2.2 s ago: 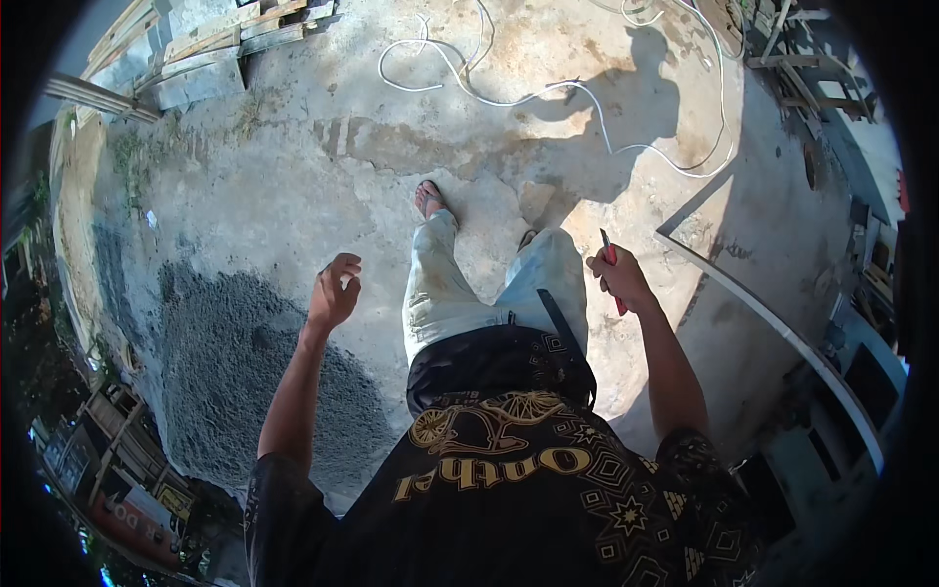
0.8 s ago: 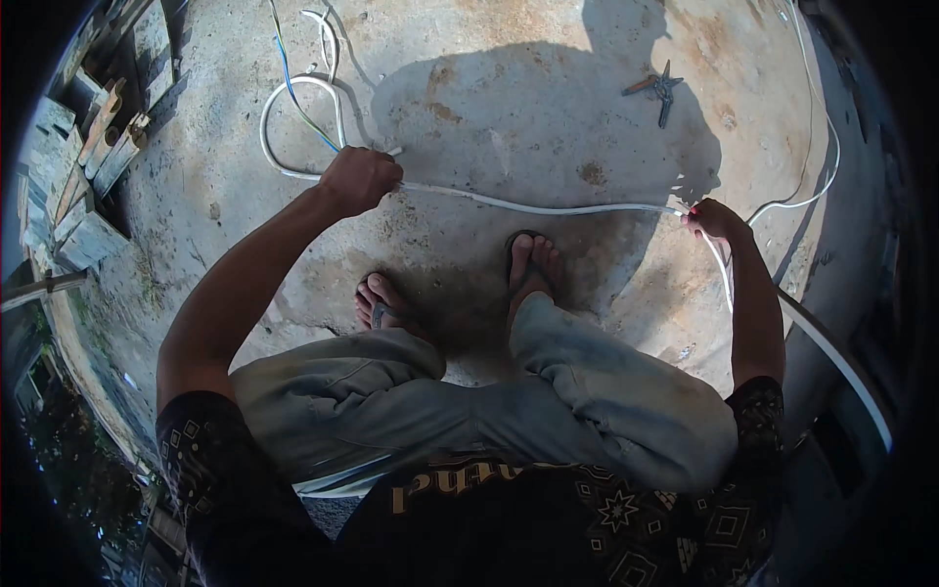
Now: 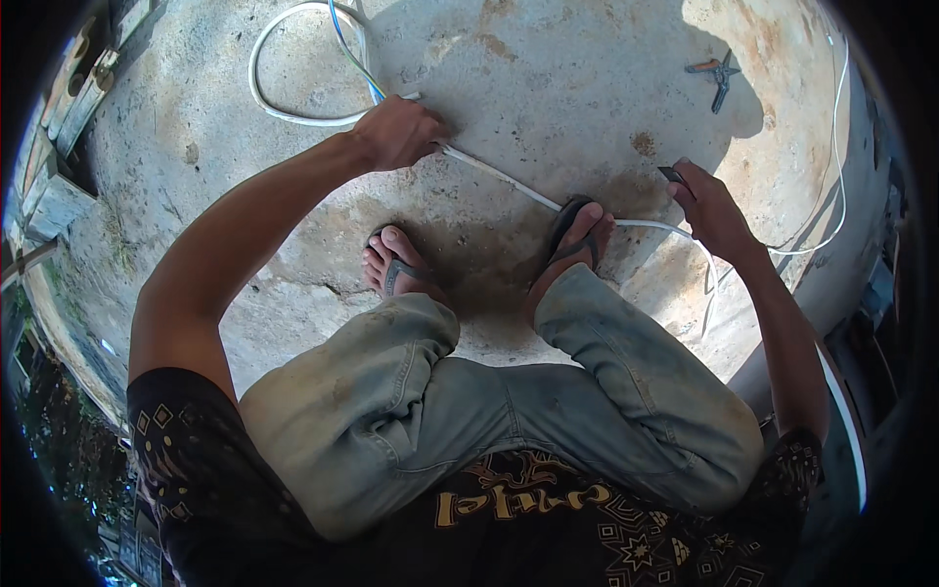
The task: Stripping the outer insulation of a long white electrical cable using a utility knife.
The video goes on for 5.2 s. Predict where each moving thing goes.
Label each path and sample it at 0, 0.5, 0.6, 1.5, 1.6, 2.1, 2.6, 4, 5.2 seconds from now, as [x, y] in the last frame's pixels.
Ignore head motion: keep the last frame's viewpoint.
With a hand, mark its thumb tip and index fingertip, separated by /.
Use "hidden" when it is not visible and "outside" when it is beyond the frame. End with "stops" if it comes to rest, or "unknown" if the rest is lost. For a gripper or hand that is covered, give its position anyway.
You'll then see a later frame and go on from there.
long white electrical cable: [528, 191] [451, 146] [446, 145] [437, 140] [437, 141] [441, 141] [448, 146] [489, 157] [493, 158]
left hand: [436, 146]/[438, 137] [441, 136]/[448, 130] [441, 134]/[447, 129] [436, 134]/[443, 127] [438, 135]/[445, 125] [440, 127]/[434, 123] [438, 128]/[440, 115] [436, 113]/[442, 102] [438, 104]/[437, 102]
right hand: [669, 183]/[676, 176] [474, 154]/[483, 153] [468, 150]/[479, 152] [468, 148]/[477, 147] [470, 147]/[478, 147] [472, 145]/[482, 143] [481, 153]/[490, 151] [523, 171]/[530, 169] [540, 175]/[545, 173]

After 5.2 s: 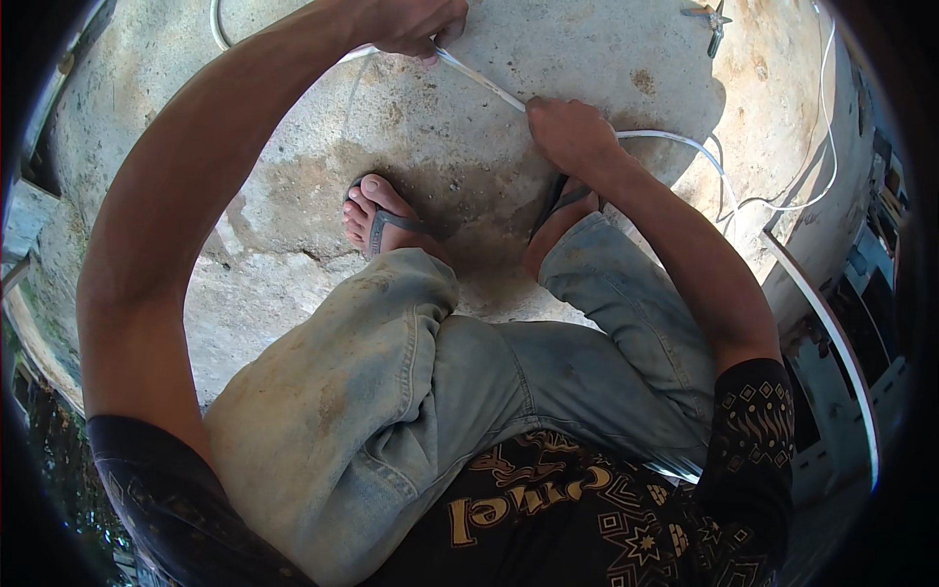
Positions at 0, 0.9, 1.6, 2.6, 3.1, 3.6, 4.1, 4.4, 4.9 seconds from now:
long white electrical cable: [499, 91] [523, 85] [554, 97] [586, 86] [597, 66] [599, 61] [578, 40] [557, 30] [551, 33]
left hand: [430, 42]/[428, 42] [422, 22]/[419, 26] [426, 12]/[421, 14] outside outside outside [253, 179]/[243, 157] outside outside
right hand: [542, 118]/[546, 117] [575, 119]/[578, 116] [617, 137]/[615, 122] [659, 126]/[665, 120] outside outside outside unknown

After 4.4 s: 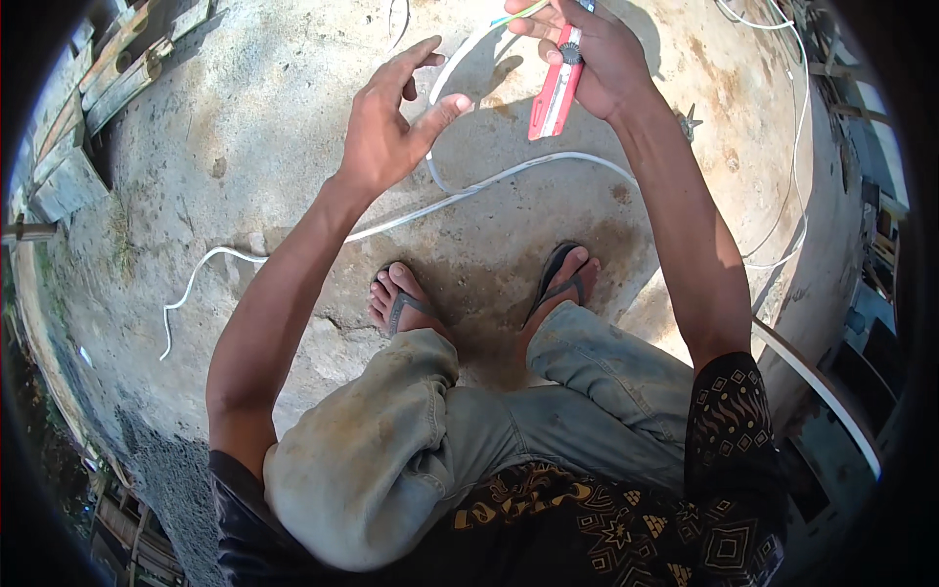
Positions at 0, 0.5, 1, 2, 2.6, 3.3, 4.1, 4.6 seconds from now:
red utility knife: [559, 85] [542, 101] [542, 95] [556, 76] [547, 91] [543, 70] [577, 50] [554, 45]
long white electrical cable: [536, 160] [530, 164] [517, 166] [524, 162] [527, 168] [526, 150] [538, 142] [541, 129]
left hand: [466, 102]/[437, 45] [429, 45]/[445, 48] [455, 86]/[448, 74] [418, 122]/[420, 107] [478, 139]/[476, 148] [467, 164]/[463, 138] [415, 172]/[417, 168] [450, 129]/[448, 98]
right hand: outside [551, 10]/[525, 21] [554, 6]/[536, 14] [590, 10]/[580, 14] [590, 8]/[565, 12] outside/[569, 4] [621, 0]/[606, 1] outside

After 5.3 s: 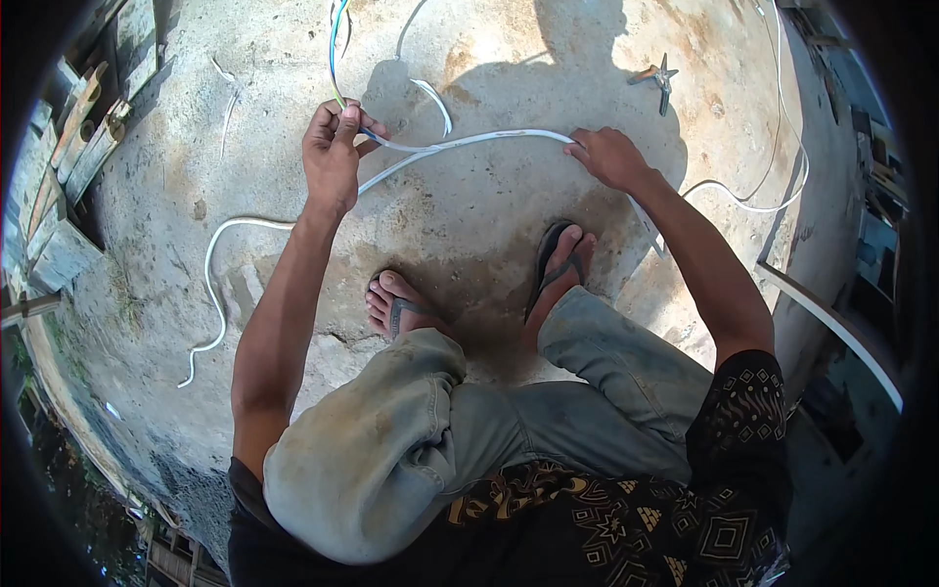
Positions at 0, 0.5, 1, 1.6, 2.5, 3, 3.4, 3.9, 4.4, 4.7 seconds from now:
red utility knife: [581, 164] [596, 204] [600, 200] hidden hidden hidden [634, 325] hidden hidden hidden
long white electrical cable: [506, 134] [476, 200] [490, 225] [570, 166] [500, 150] [497, 174] [590, 157] [536, 163] [495, 137] [497, 138]
left hand: [347, 103]/[357, 107] [298, 143]/[303, 148] [388, 241]/[391, 219] [331, 223]/[325, 219] [258, 180]/[251, 179] [268, 209]/[264, 206] [331, 184]/[338, 169] [339, 188]/[344, 179] stops
right hand: [567, 151]/[578, 147] [520, 220]/[528, 216] [539, 221]/[541, 217] [669, 199]/[676, 189] [668, 198]/[665, 194] [658, 217]/[668, 219] [693, 202]/[701, 195] [582, 333]/[614, 306] [596, 271]/[627, 257] [603, 262]/[630, 250]

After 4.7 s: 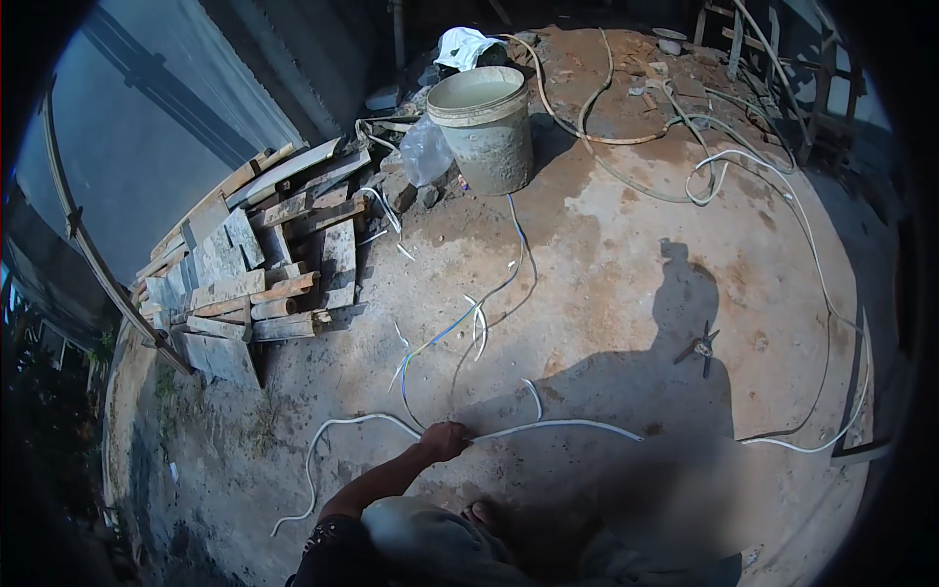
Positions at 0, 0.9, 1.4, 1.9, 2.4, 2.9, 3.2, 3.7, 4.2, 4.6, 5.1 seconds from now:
red utility knife: hidden hidden hidden [667, 439] [664, 435] [662, 429] [662, 425] [661, 429] [660, 427] [659, 422] [664, 417]
left hand: [467, 441]/[471, 434] [471, 441]/[475, 435] [471, 448]/[469, 441] [463, 445]/[463, 445] [462, 451]/[459, 447] [461, 456]/[460, 451] [460, 452]/[461, 446] [465, 448]/[464, 445] [461, 447]/[460, 441] [461, 447]/[460, 445] [463, 448]/[466, 439]
right hand: [668, 513]/[695, 498] [659, 497]/[670, 487] [659, 447]/[664, 433] [651, 439]/[667, 435] [648, 434]/[663, 433] [647, 429]/[663, 432] [650, 422]/[666, 427] [651, 424]/[668, 426] stops

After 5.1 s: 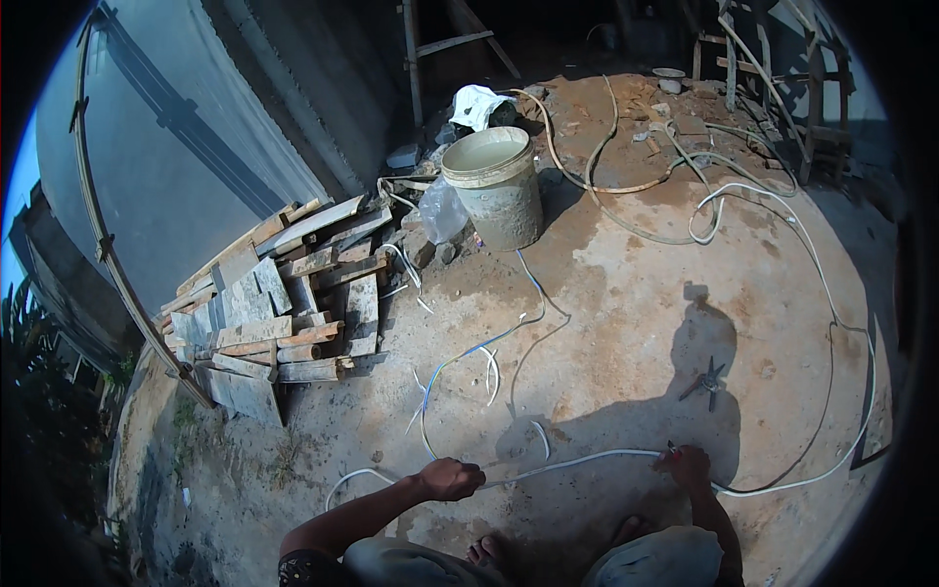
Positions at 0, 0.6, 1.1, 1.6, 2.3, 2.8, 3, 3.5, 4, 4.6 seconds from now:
left hand: [472, 486]/[475, 478] [471, 473]/[471, 468] [471, 476]/[471, 469] [476, 490]/[462, 492] [476, 491]/[468, 489] [477, 490]/[470, 485] [478, 488]/[470, 483] [480, 483]/[471, 481] [473, 468]/[464, 467] [473, 486]/[474, 482]

